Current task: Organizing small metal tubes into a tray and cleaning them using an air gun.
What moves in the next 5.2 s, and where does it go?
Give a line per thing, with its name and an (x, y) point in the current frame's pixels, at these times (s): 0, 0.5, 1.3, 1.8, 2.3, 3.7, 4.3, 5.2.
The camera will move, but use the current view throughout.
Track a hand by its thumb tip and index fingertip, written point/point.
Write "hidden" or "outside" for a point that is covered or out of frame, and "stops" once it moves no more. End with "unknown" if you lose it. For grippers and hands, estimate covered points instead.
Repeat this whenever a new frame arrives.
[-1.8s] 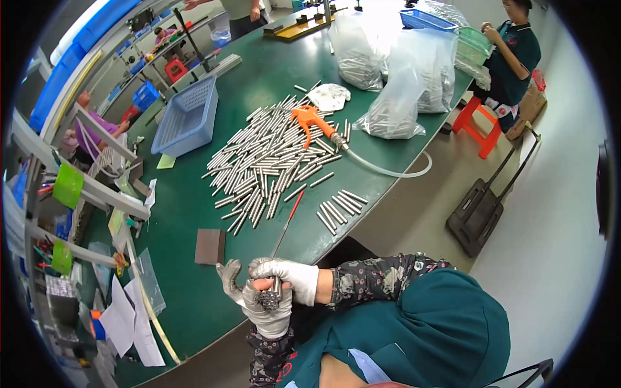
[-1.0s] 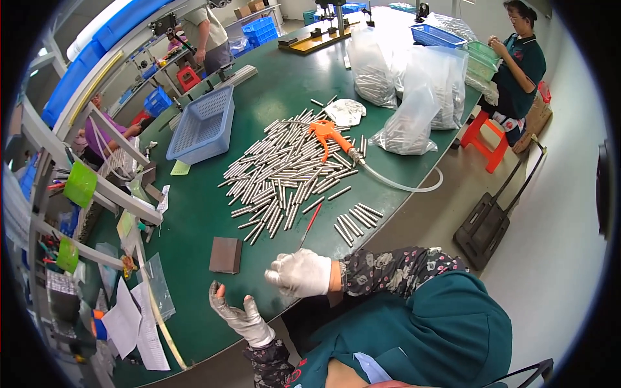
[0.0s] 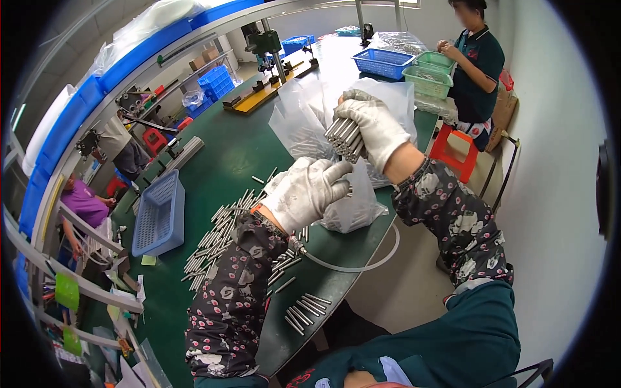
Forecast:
bundle of metal tubes: (345, 137) (340, 162) hidden hidden hidden hidden hidden hidden
clear plastic bag of tubes: (351, 202) (345, 200) (345, 197) (343, 184) (342, 190) (347, 188) stops
small handful of metal tubes: (306, 312) (306, 312) (306, 312) (306, 312) (306, 312) (276, 315) (477, 220) (450, 82)
left hand: (326, 193)/(342, 188) (305, 214)/(316, 202) (307, 192)/(322, 184) (298, 165)/(306, 161) (287, 198)/(310, 167) (260, 319)/(253, 309) (425, 205)/(436, 189) (345, 133)/(342, 114)
right hand: (333, 106)/(333, 102) (322, 137)/(322, 136) (343, 201)/(344, 194) (377, 164)/(380, 157) (370, 203)/(368, 183) (283, 323)/(273, 311) (471, 219)/(463, 213) (449, 74)/(446, 75)

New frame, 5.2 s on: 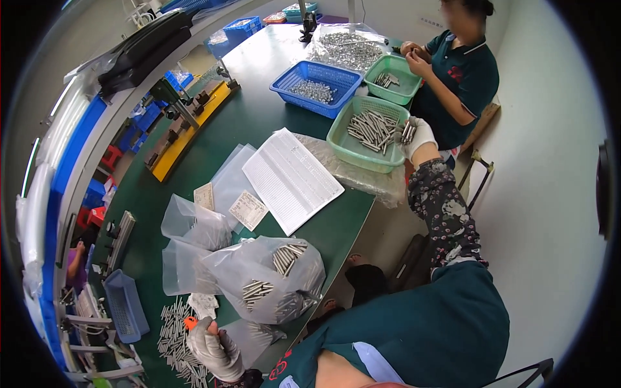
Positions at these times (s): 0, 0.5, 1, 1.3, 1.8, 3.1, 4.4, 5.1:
red-handled needle file: outside outside outside outside outside (224, 383) hidden outside
left hand: (220, 332)/(210, 322) (229, 370)/(201, 368) (238, 380)/(227, 375) outside outside (229, 379)/(223, 377) (185, 386)/(166, 385) (220, 387)/(210, 380)
right hand: (410, 117)/(405, 119) (408, 79)/(401, 79) (385, 71)/(377, 67) (327, 137)/(309, 142) (286, 386)/(278, 384) (246, 368)/(244, 369) (235, 368)/(230, 366) (226, 378)/(216, 371)

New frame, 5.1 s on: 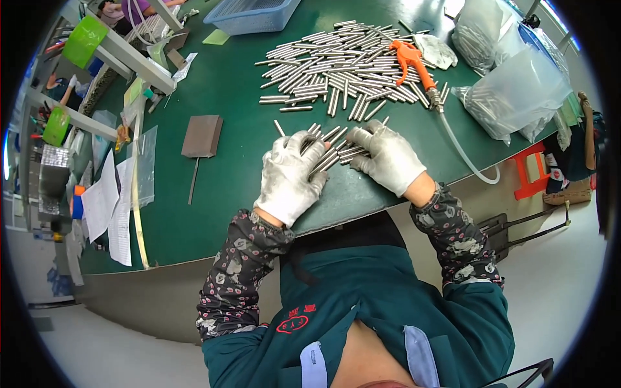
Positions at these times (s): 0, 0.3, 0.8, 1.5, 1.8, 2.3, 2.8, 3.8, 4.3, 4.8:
batch of metal tubes: (330, 148) (323, 166) (321, 167) (326, 172) (326, 174) (327, 176) (335, 176) (326, 178) (327, 181) (331, 180)
left hand: (318, 174)/(324, 145) (310, 197)/(309, 174) (311, 195)/(306, 182) (324, 196)/(313, 196) (323, 201)/(313, 202) (324, 205)/(317, 203) (333, 198)/(333, 183) (307, 191)/(303, 188) (315, 197)/(311, 184) (310, 175)/(309, 161)
right hand: (355, 162)/(352, 138) (355, 179)/(352, 159) (362, 179)/(359, 170) (357, 194)/(347, 189) (358, 193)/(351, 178) (351, 195)/(350, 175) (365, 189)/(357, 175) (364, 169)/(364, 163) (377, 153)/(373, 146) (358, 155)/(348, 146)

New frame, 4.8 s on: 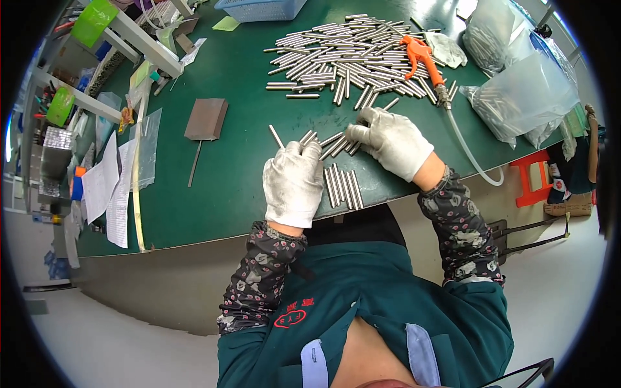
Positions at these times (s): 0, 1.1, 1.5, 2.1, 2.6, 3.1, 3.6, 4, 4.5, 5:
batch of metal tubes: (335, 170) (342, 184) stops
single metal tube: (330, 140) (330, 140) (330, 140) (320, 135) (386, 152) (394, 161) (381, 170) (382, 172) hidden hidden
left hand: (314, 163)/(314, 149) (295, 183)/(303, 174) (315, 196)/(324, 187) (307, 159)/(292, 140) (300, 160)/(286, 146) (295, 155)/(290, 149) (296, 151)/(291, 150) (282, 140)/(280, 131) (274, 183)/(265, 177) (259, 177)/(259, 167)
right hand: (364, 146)/(354, 136) (369, 182)/(381, 167) (358, 213)/(338, 159) (336, 142)/(334, 128) (399, 153)/(399, 151) (409, 162)/(408, 161) (391, 168)/(396, 163) (391, 165)/(393, 159) (322, 149)/(314, 140) (321, 127)/(315, 123)

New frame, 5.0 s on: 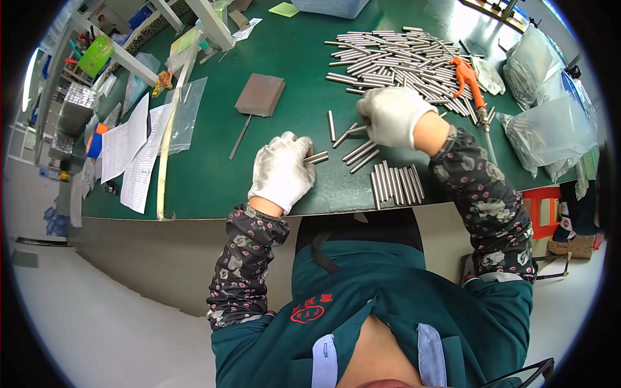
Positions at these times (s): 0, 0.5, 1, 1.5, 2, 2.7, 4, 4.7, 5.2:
batch of metal tubes: (396, 184) (396, 184) (396, 184) (396, 184) (396, 184) (396, 184) (396, 184) (381, 184) (358, 187)
single metal tube: (331, 125) (331, 125) (331, 125) (331, 125) (350, 129) (432, 170) (423, 172) hidden hidden
pair of metal tubes: (316, 158) (322, 153) (314, 156) (321, 185) (327, 176) (318, 178) (300, 159) hidden hidden
left hand: (303, 163)/(304, 153) (306, 159)/(307, 149) (295, 157)/(302, 146) (307, 176)/(321, 169) (328, 192)/(324, 156) (320, 193)/(323, 157) (279, 163)/(292, 151) (354, 224)/(367, 156) (345, 213)/(352, 166)
right hand: (374, 125)/(367, 121) (373, 158)/(376, 156) (364, 140)/(347, 131) (361, 157)/(339, 153) (366, 123)/(362, 121) (443, 176)/(442, 170) (431, 180)/(428, 171) (390, 214)/(394, 158) (356, 210)/(360, 164)

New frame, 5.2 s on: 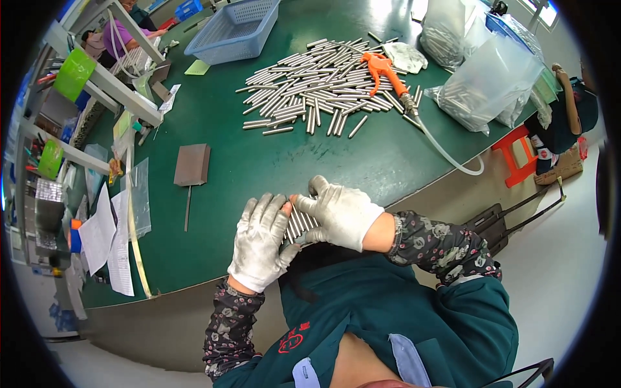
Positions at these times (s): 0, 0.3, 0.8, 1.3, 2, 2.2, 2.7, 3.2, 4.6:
batch of metal tubes: (299, 222) (299, 217) (298, 217) (297, 217) (298, 217) (297, 217) (300, 215) (297, 218) (319, 213)
few metal tubes: (342, 124) (342, 124) (339, 126) (332, 127) (331, 128) (335, 141) (344, 135) (338, 136) hidden
left hand: (301, 246)/(291, 203) (295, 248)/(271, 196) (292, 247)/(266, 196) (293, 244)/(268, 200) (296, 243)/(271, 199) (296, 242)/(271, 199) (296, 241)/(272, 199) (296, 242)/(271, 199) (317, 248)/(295, 193)
right hand: (309, 241)/(299, 197) (355, 147)/(348, 132) (357, 123)/(349, 122) (347, 125)/(351, 121) (352, 124)/(338, 122) (352, 131)/(338, 128) (341, 123)/(354, 114) (341, 142)/(339, 133) (347, 231)/(328, 174)

